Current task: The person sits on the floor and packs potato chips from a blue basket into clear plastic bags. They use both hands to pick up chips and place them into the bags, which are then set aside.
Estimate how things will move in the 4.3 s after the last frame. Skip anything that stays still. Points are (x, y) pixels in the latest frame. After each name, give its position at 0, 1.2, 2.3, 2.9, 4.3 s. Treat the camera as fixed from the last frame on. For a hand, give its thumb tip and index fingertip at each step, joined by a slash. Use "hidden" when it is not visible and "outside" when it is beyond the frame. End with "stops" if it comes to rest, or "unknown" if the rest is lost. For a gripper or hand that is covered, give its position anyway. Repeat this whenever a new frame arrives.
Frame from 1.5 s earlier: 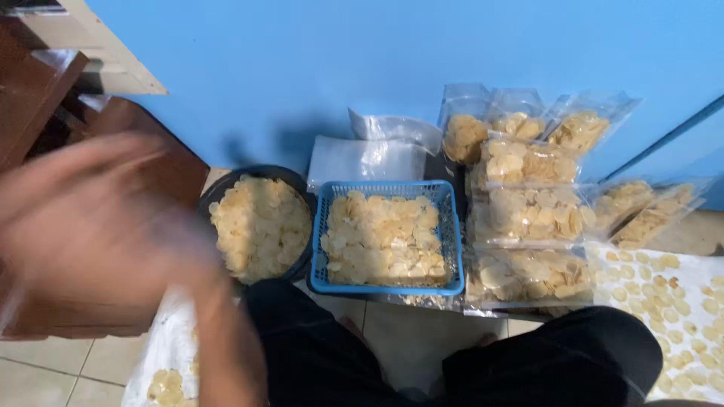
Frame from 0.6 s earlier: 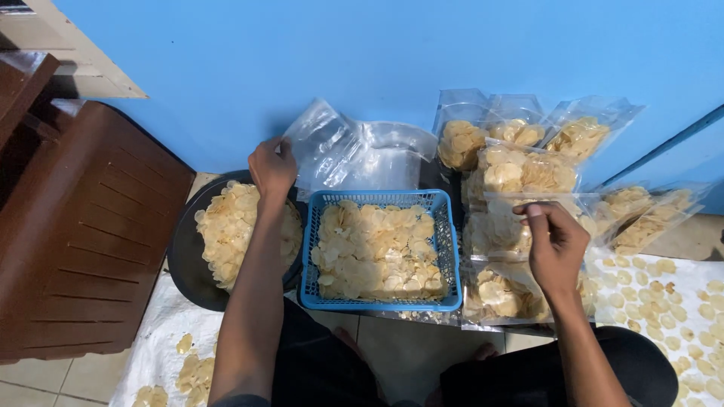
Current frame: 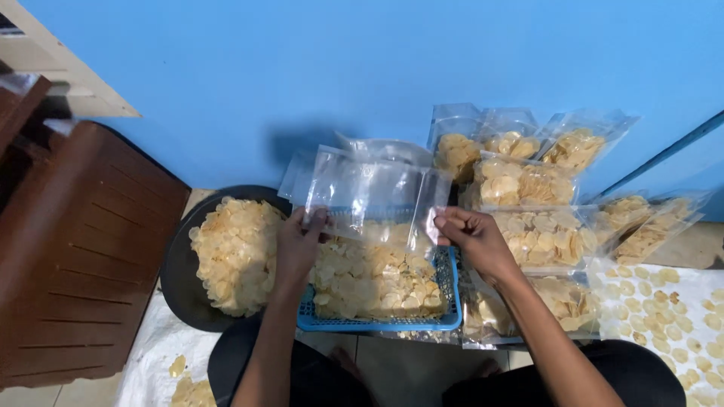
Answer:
clear plastic bag: (377, 199) (381, 213) (419, 242) (401, 247) (423, 219)
left hand: (322, 212)/(325, 214) (388, 235)/(391, 229) (439, 291)/(432, 290) (432, 295)/(441, 253) (437, 294)/(421, 302)
right hand: (437, 219)/(433, 213) (425, 247)/(420, 250) (417, 223)/(401, 209) (422, 215)/(413, 203) (428, 192)/(406, 178)

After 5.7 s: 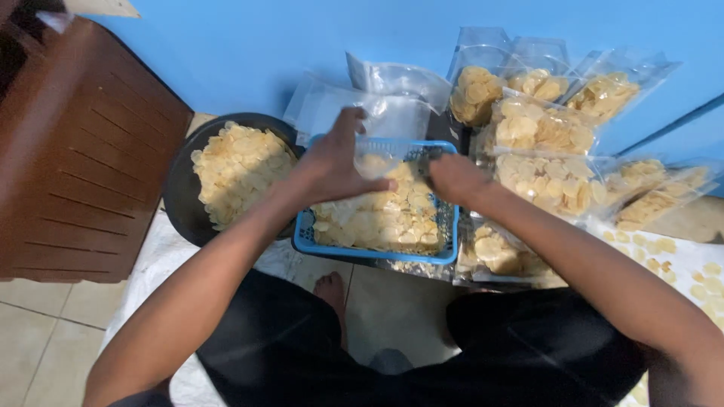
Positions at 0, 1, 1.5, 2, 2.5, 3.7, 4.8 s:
clear plastic bag: (373, 172) (388, 166) (402, 166) (383, 139) (384, 146) (400, 168) (385, 156)
pinch of potato chips: hidden (449, 127) (418, 149) hidden hidden hidden hidden
left hand: (393, 188)/(366, 120) (397, 204)/(385, 129) (408, 207)/(397, 127) (401, 179)/(375, 111) (401, 186)/(379, 112) (409, 208)/(393, 132) (400, 196)/(378, 126)
right hand: (427, 189)/(437, 187) (453, 135)/(459, 137) (428, 136)/(437, 145) (430, 185)/(420, 181) (418, 190)/(417, 193) (443, 131)/(443, 127) (420, 200)/(413, 188)

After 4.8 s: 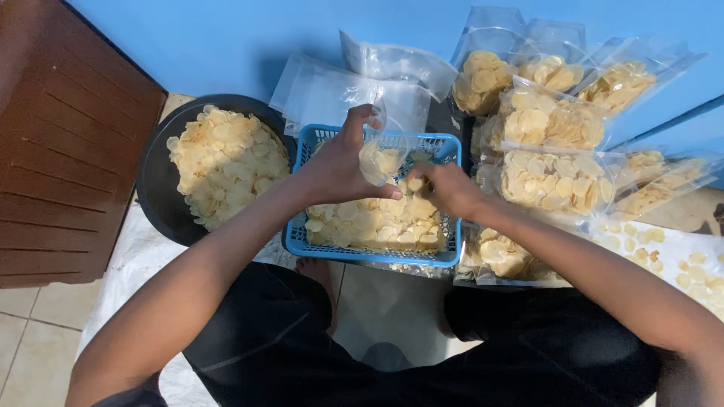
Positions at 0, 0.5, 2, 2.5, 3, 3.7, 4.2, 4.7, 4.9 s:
clear plastic bag: (385, 151) (399, 162) (361, 121) (397, 153) (409, 163) (403, 170) (405, 147) (390, 138) (382, 135)
pinch of potato chips: (415, 182) (445, 132) hidden hidden hidden hidden hidden hidden hidden
pinch of potato chips: hidden hidden hidden (435, 162) (446, 129) hidden hidden hidden hidden
left hand: (401, 197)/(377, 118) (412, 210)/(397, 120) (390, 165)/(350, 80) (408, 209)/(392, 115) (414, 214)/(401, 124) (421, 228)/(411, 118) (414, 191)/(396, 122) (406, 180)/(379, 110) (398, 180)/(369, 105)
right hand: (418, 194)/(410, 180) (447, 127)/(449, 109) (432, 189)/(412, 191) (435, 160)/(437, 157) (444, 134)/(443, 118) (426, 170)/(404, 150) (470, 136)/(438, 121) (404, 230)/(390, 194) (422, 192)/(414, 182)

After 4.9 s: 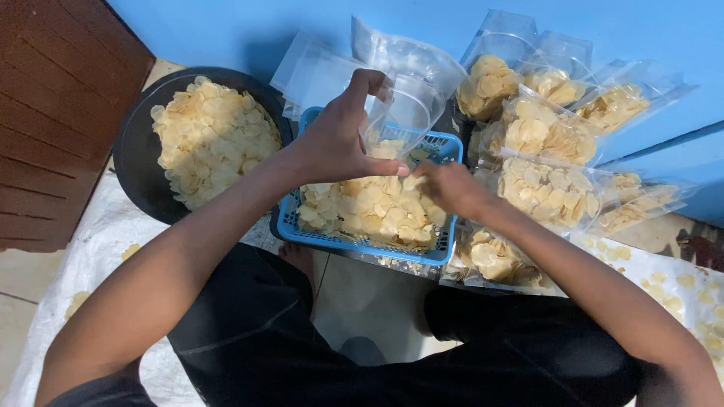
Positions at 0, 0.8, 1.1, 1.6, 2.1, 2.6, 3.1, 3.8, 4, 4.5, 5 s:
clear plastic bag: (396, 125) (402, 142) (418, 151) (418, 167) (400, 152) (403, 155) (404, 158) (401, 158) (411, 161) (411, 160) (404, 161)
pinch of potato chips: hidden (488, 109) (479, 150) (436, 157) hidden hidden hidden hidden hidden hidden hidden
pinch of potato chips: hidden hidden hidden hidden hidden hidden hidden (441, 135) (463, 129) hidden hidden
left hand: (406, 172)/(387, 93) (410, 194)/(399, 106) (424, 202)/(417, 107) (422, 219)/(418, 131) (411, 200)/(399, 114) (406, 201)/(397, 118) (407, 203)/(402, 120) (405, 211)/(400, 121) (409, 216)/(407, 124) (408, 210)/(404, 124) (408, 210)/(403, 125)
right hand: (420, 189)/(413, 179) (494, 112)/(490, 117) (458, 141)/(455, 113) (443, 146)/(436, 140) (433, 190)/(429, 190) (426, 191)/(431, 193) (430, 179)/(434, 183) (447, 141)/(458, 139) (464, 128)/(478, 116) (459, 138)/(448, 135) (407, 196)/(413, 199)

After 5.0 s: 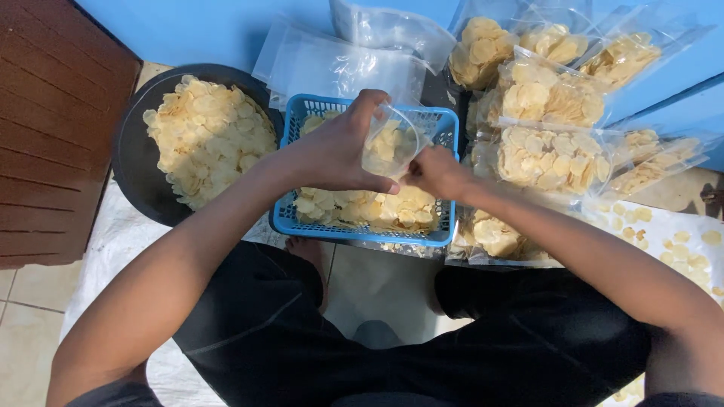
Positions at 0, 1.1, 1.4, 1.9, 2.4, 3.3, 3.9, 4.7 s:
pinch of potato chips: hidden (468, 91) (413, 124) hidden hidden hidden hidden hidden
right hand: (405, 177)/(412, 179) (474, 85)/(473, 68) (434, 117)/(424, 103) (435, 115)/(413, 99) (426, 192)/(421, 180) (425, 200)/(424, 194) (461, 100)/(466, 84) (442, 115)/(434, 114)

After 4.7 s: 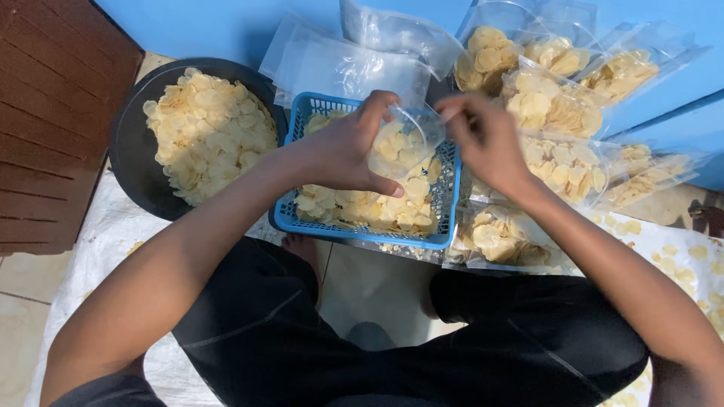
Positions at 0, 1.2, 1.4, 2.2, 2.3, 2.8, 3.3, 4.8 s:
right hand: (449, 119)/(441, 117) (436, 154)/(439, 158) (471, 96)/(468, 100) (456, 103)/(443, 95) (443, 121)/(435, 117) (433, 165)/(437, 162) (467, 95)/(465, 90) (401, 209)/(403, 198)

